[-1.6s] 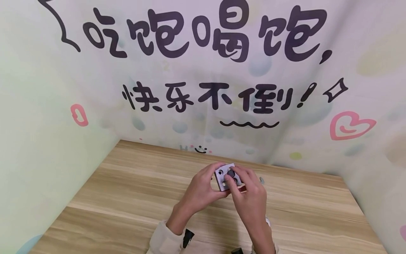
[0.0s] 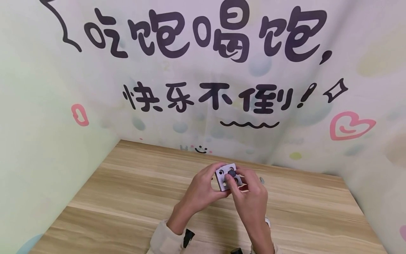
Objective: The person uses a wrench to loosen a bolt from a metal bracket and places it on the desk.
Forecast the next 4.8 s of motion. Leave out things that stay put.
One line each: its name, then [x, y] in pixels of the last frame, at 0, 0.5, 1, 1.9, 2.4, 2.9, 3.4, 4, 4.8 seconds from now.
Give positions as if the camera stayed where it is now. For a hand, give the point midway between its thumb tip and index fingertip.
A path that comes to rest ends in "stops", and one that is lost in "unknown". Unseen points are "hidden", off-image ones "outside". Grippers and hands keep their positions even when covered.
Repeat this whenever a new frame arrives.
square metal bracket with holes: [228, 177] [227, 177] [227, 177] [227, 177] [227, 177] [226, 176] [222, 177] [211, 185] [207, 193]
black hex bolt: [232, 174] [231, 173] [230, 173] [231, 173] [231, 173] [232, 173] [235, 174] [232, 184] [229, 194]
left hand: [228, 178] [227, 178] [227, 177] [227, 178] [227, 177] [226, 177] [222, 177] [212, 185] [208, 192]
right hand: [230, 172] [229, 172] [228, 172] [230, 172] [230, 172] [232, 172] [234, 172] [232, 181] [228, 192]

